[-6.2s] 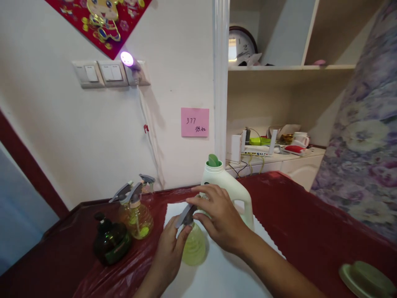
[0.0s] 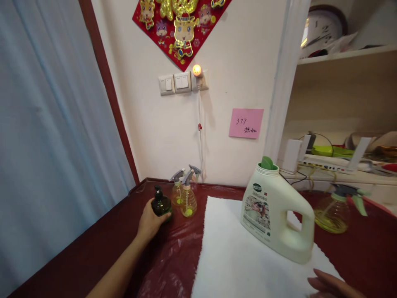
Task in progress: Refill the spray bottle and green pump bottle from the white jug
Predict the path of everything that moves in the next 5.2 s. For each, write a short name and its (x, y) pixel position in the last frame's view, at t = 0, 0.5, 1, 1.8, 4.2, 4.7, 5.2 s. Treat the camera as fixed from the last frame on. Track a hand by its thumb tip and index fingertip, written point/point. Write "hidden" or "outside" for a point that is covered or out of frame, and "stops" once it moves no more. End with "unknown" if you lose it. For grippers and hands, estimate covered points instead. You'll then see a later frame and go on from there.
dark green round bottle: (161, 207) (207, 231) (240, 249) (235, 250) stops
black pump head with white tube: (158, 193) (204, 206) (244, 227) (235, 224) (164, 244) (166, 239) (169, 240)
left hand: (169, 211)/(157, 198) (219, 248)/(204, 211) unknown

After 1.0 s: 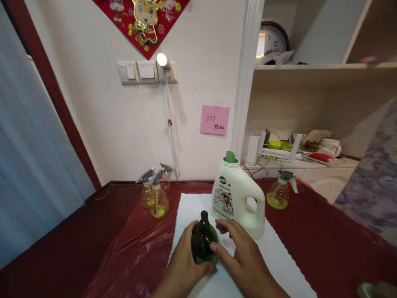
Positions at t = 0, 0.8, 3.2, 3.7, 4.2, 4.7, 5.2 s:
black pump head with white tube: (204, 223) (197, 222) (121, 259) (127, 252) stops
white detergent jug with green spout: (236, 197) (236, 197) (236, 197) (236, 197) (234, 200) (256, 212) (274, 235)
right hand: (216, 243)/(214, 225) (201, 229)/(200, 215) unknown

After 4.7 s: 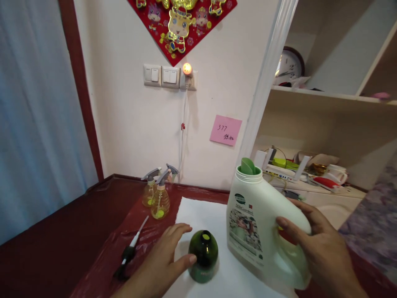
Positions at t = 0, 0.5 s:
white detergent jug with green spout: (264, 228) (283, 254)
left hand: (191, 255)/(192, 230) (209, 276)/(200, 228)
right hand: (277, 215)/(284, 202) (298, 246)/(298, 219)

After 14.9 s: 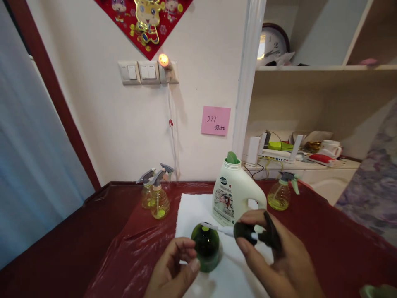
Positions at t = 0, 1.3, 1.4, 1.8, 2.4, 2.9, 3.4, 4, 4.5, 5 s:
dark green round bottle: (205, 247) (195, 241) (196, 240) (208, 238) (210, 237) (210, 237) (210, 237) (210, 236) (208, 236) hidden
black pump head with white tube: (248, 233) (211, 226) (210, 225) (203, 225) (202, 226) (203, 226) (202, 226) (203, 224) (205, 221) hidden
right hand: (240, 239)/(242, 226) (210, 234)/(202, 216) (209, 233)/(201, 219) (207, 234)/(205, 226) (204, 235)/(204, 222) (205, 234)/(203, 214) (207, 232)/(203, 217) (205, 231)/(206, 220) (203, 251)/(207, 209) unknown

